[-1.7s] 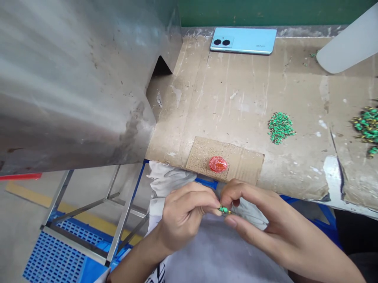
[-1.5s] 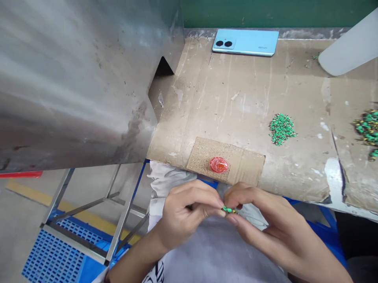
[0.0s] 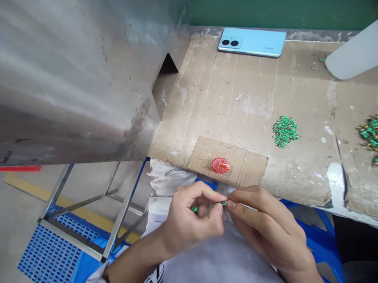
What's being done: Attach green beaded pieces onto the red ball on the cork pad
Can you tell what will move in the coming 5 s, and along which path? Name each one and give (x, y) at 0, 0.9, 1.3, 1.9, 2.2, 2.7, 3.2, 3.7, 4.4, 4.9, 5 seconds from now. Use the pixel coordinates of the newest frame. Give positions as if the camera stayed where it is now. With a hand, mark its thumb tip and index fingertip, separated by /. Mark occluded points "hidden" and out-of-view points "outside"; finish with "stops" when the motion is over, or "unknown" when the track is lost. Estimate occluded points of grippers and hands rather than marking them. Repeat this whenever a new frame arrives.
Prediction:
green and gold beaded piece: (194, 209) (194, 194) (194, 189) (201, 194) (215, 200) (210, 200) (207, 200) (204, 201) (199, 195) (200, 188) (195, 181)
tiny green pin part: hidden hidden hidden (296, 155) (269, 189) (236, 195) (236, 201) hidden hidden (233, 170) (229, 167)
left hand: (220, 211)/(221, 207) (202, 201)/(205, 190) (214, 190)/(215, 196) (219, 192)/(226, 206) (238, 198)/(244, 206) (235, 197)/(242, 207) (233, 204)/(236, 216) (230, 206)/(222, 217) (223, 198)/(219, 210) (212, 191)/(217, 195) (202, 185)/(210, 184)
right hand: (233, 208)/(224, 212) outside (292, 141)/(284, 143) (304, 156)/(302, 160) (271, 188)/(273, 189) (248, 207)/(238, 204) (248, 211)/(237, 208) (236, 208)/(230, 213) (228, 197)/(227, 206) (238, 174)/(237, 181) (235, 169)/(233, 174)

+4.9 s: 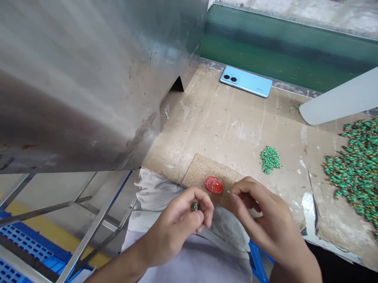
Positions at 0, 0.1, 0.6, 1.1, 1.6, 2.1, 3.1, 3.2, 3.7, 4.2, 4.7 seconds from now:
green and gold beaded piece: (196, 207) (192, 200) (188, 193) (188, 192) (189, 190) (190, 189) (208, 207) (209, 208) (212, 212) (211, 214) (211, 217)
tiny green pin part: (229, 192) (225, 188) (220, 184) (235, 181) (226, 184) (225, 185) (221, 208) (221, 207) (216, 210) hidden hidden
left hand: (207, 212)/(212, 216) (198, 204)/(206, 205) (194, 195)/(202, 191) (192, 193)/(198, 184) (192, 192)/(199, 186) (192, 190)/(201, 185) (210, 210)/(213, 202) (210, 210)/(213, 198) (215, 213)/(217, 206) (217, 215)/(217, 210) (218, 218)/(218, 215)
right hand: (233, 197)/(231, 203) (230, 191)/(228, 196) (225, 188)/(227, 196) (237, 184)/(237, 191) (231, 183)/(234, 192) (232, 183)/(234, 192) (224, 208)/(225, 220) (224, 209)/(226, 220) (221, 211)/(221, 222) (218, 212)/(218, 226) (218, 214)/(218, 226)

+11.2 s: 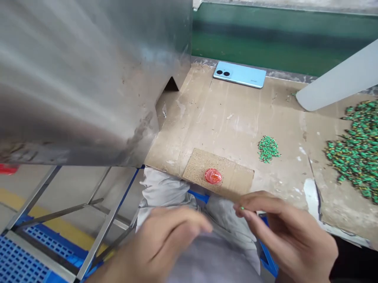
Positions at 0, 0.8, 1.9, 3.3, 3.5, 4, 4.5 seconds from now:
tiny green pin part: (242, 208) (220, 220) (218, 177) (225, 174) (222, 174) (241, 179) (216, 201)
left hand: (191, 195)/(195, 201) (218, 219)/(219, 226) (194, 186)/(200, 195) (201, 192)/(203, 194) (202, 192)/(203, 194) (202, 195)/(204, 195) (208, 202)/(205, 198)
right hand: (242, 209)/(241, 212) (226, 224)/(216, 225) (223, 179)/(220, 183) (227, 174)/(227, 180) (227, 174)/(227, 179) (242, 183)/(241, 187) (217, 204)/(216, 209)

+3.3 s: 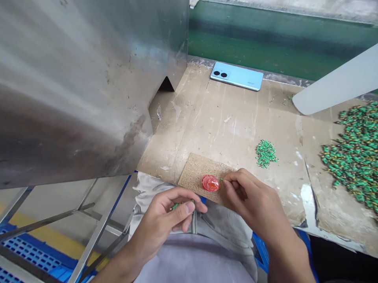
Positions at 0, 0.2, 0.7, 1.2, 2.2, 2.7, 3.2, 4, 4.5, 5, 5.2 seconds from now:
tiny green pin part: (223, 180) (220, 180) (240, 188) (214, 213) hidden hidden hidden hidden hidden hidden hidden
green and gold beaded piece: hidden hidden (199, 211) (203, 219) (207, 225) (208, 227) (212, 224) (207, 226) (212, 226) (298, 176) hidden
handful of green and gold beaded pieces: (175, 207) (175, 205) (178, 208) (179, 212) (179, 218) (180, 216) (182, 225) (183, 226) (181, 228) (197, 212) (194, 215)
left hand: (198, 202)/(200, 204) (198, 203)/(199, 204) (199, 207)/(200, 206) (206, 215)/(202, 209) (210, 224)/(209, 222) (212, 226)/(206, 228) (217, 229)/(215, 223) (206, 228)/(204, 232) (209, 228)/(215, 225) (209, 216)/(214, 209) (203, 216)/(210, 209)
right hand: (225, 181)/(225, 186) (224, 180)/(224, 186) (240, 192)/(239, 196) (215, 216)/(214, 222) (208, 219)/(206, 230) (209, 233)/(207, 232) (221, 227)/(213, 230) (225, 240)/(208, 237) (229, 232)/(216, 237) (295, 190)/(301, 180) (362, 169)/(375, 160)

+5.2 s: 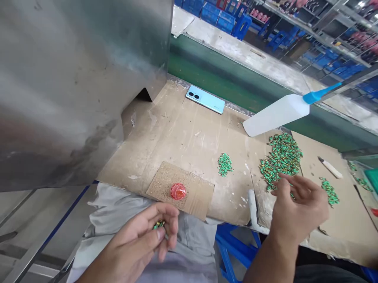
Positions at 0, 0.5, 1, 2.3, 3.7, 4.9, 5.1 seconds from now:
handful of green and gold beaded pieces: (158, 226) (162, 239) hidden (154, 231) hidden (139, 228) (139, 227)
tiny green pin part: hidden (231, 168) (206, 214) (180, 221) (182, 194) (193, 187) (190, 187)
green and gold beaded piece: hidden hidden hidden hidden (149, 224) (167, 227) (163, 226)
left hand: (167, 225)/(175, 217) (168, 239)/(177, 227) (181, 219)/(192, 223) (181, 222)/(180, 227) (151, 208)/(155, 223) (167, 223)/(161, 230) (166, 222)/(160, 226)
right hand: (278, 177)/(284, 171) (233, 169)/(230, 171) (212, 213)/(205, 217) (188, 226)/(180, 228) (186, 194)/(186, 201) (196, 188)/(195, 194) (194, 188)/(194, 194)

